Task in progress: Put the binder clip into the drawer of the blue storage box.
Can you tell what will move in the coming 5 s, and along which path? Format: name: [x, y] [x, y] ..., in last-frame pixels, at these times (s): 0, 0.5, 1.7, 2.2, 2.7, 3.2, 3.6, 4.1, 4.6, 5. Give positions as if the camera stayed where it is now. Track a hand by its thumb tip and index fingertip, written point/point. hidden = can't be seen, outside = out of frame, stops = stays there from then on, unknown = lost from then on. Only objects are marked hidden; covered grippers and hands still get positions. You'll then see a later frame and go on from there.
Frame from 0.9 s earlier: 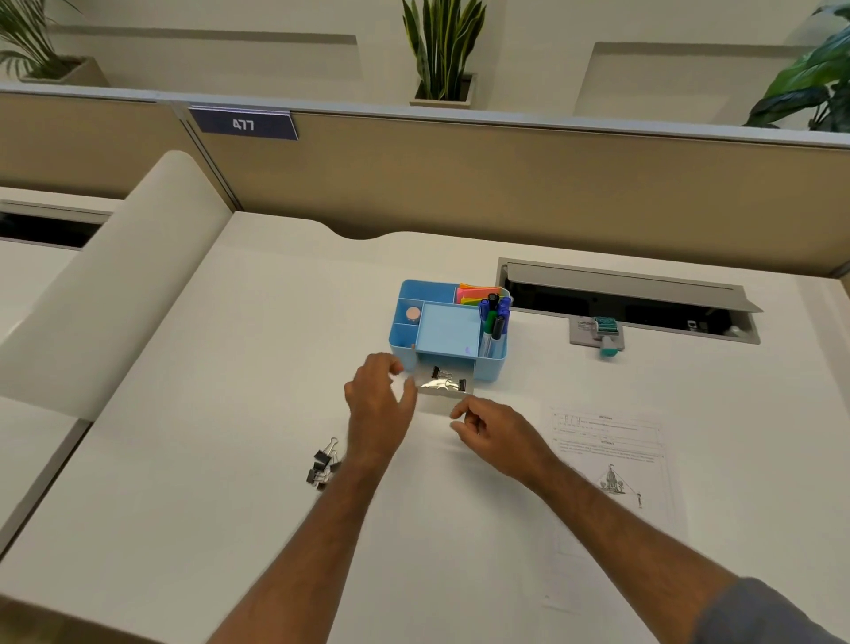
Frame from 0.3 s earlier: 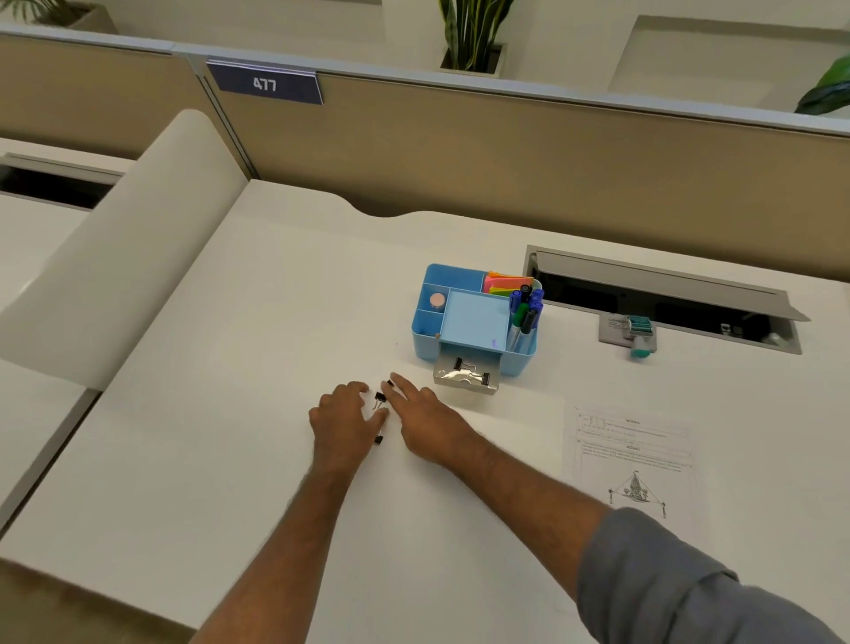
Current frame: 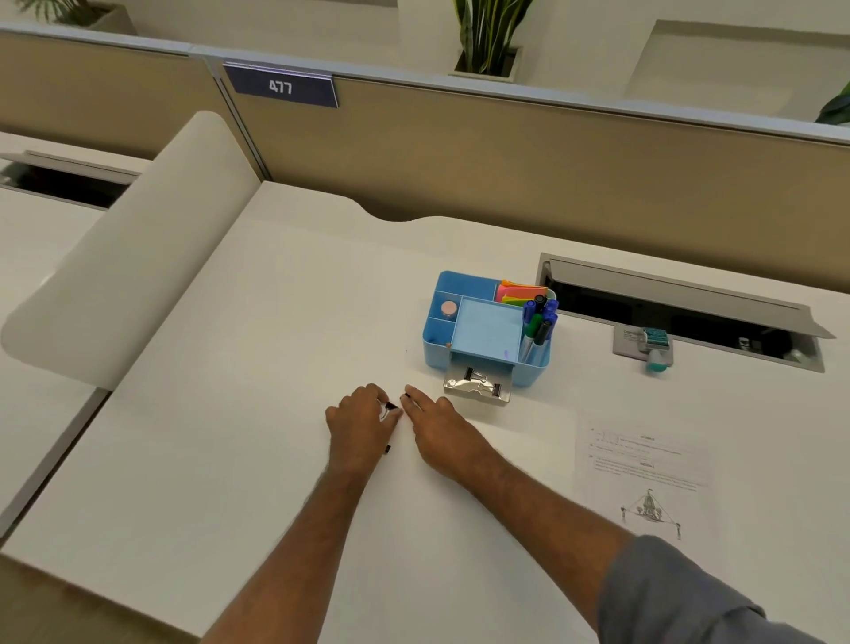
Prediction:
black binder clip: [389, 408] [408, 429] [456, 381] hidden hidden hidden hidden hidden hidden hidden
black binder clip: [420, 410] [457, 440] [480, 384] hidden hidden hidden hidden hidden hidden hidden
black binder clip: hidden hidden [348, 452] [348, 452] [342, 451] [346, 441] [386, 414] [474, 381] hidden hidden
black binder clip: hidden hidden hidden [383, 446] [379, 403] [392, 423] [434, 428] [495, 383] hidden hidden
left hand: [396, 405]/[386, 401] [416, 427]/[406, 422] [464, 389]/[459, 372] [340, 440]/[343, 430] [349, 452]/[341, 444] [352, 441]/[342, 434] [390, 417]/[380, 403] [479, 381]/[463, 363] [355, 426]/[357, 418] [335, 459]/[325, 454]
right hand: [424, 423]/[404, 392] [457, 458]/[468, 459] [475, 400]/[481, 389] [400, 473]/[398, 463] [407, 438]/[385, 415] [420, 440]/[401, 437] [438, 428]/[430, 424] [506, 390]/[498, 375] [424, 460]/[421, 454] [377, 472]/[355, 448]

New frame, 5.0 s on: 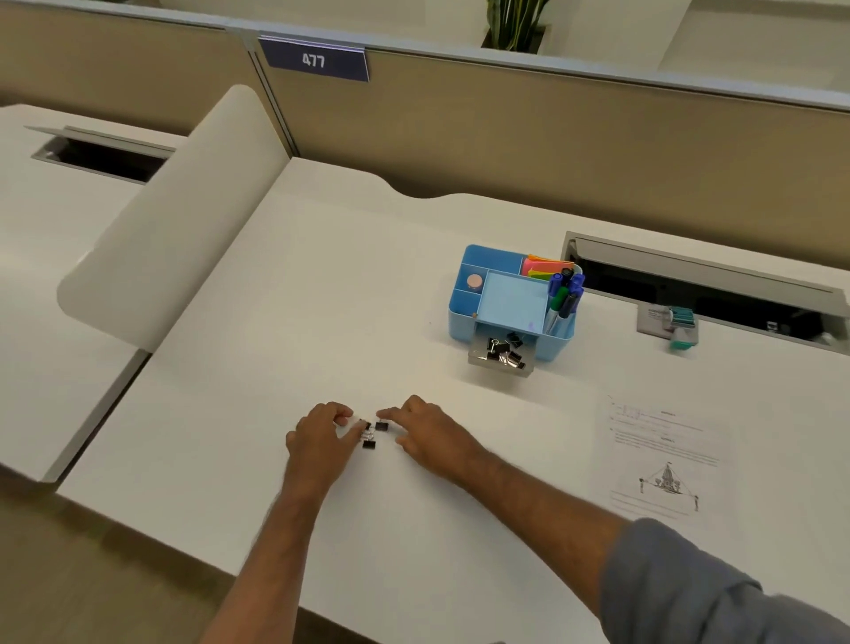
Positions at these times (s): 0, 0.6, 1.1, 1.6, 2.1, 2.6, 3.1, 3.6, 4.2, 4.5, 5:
black binder clip: [365, 425] [368, 423] [396, 407] [430, 391] [499, 341] hidden hidden hidden hidden hidden hidden
black binder clip: [381, 426] hidden hidden [478, 421] [524, 343] hidden hidden hidden hidden hidden hidden
black binder clip: hidden hidden hidden hidden [368, 429] [368, 429] [365, 430] [374, 423] [438, 399] [492, 346] hidden
black binder clip: [369, 444] [369, 444] [369, 444] [369, 444] [369, 444] [369, 444] hidden hidden [483, 428] [523, 361] hidden
left hand: [361, 422]/[352, 417] [371, 427]/[367, 426] [400, 412]/[396, 405] [437, 393]/[434, 385] [503, 348]/[495, 324] [361, 397]/[370, 386] [363, 444]/[370, 419] [372, 435]/[374, 422] [438, 407]/[435, 395] [488, 356]/[485, 339] [481, 375]/[473, 359]
right hand: [402, 435]/[382, 412] [448, 421]/[429, 420] [468, 422]/[463, 417] [490, 426]/[489, 418] [521, 354]/[531, 335] [452, 428]/[448, 419] [411, 451]/[378, 433] [475, 452]/[462, 449] [476, 438]/[485, 424] [509, 370]/[520, 356] [511, 394]/[511, 394]

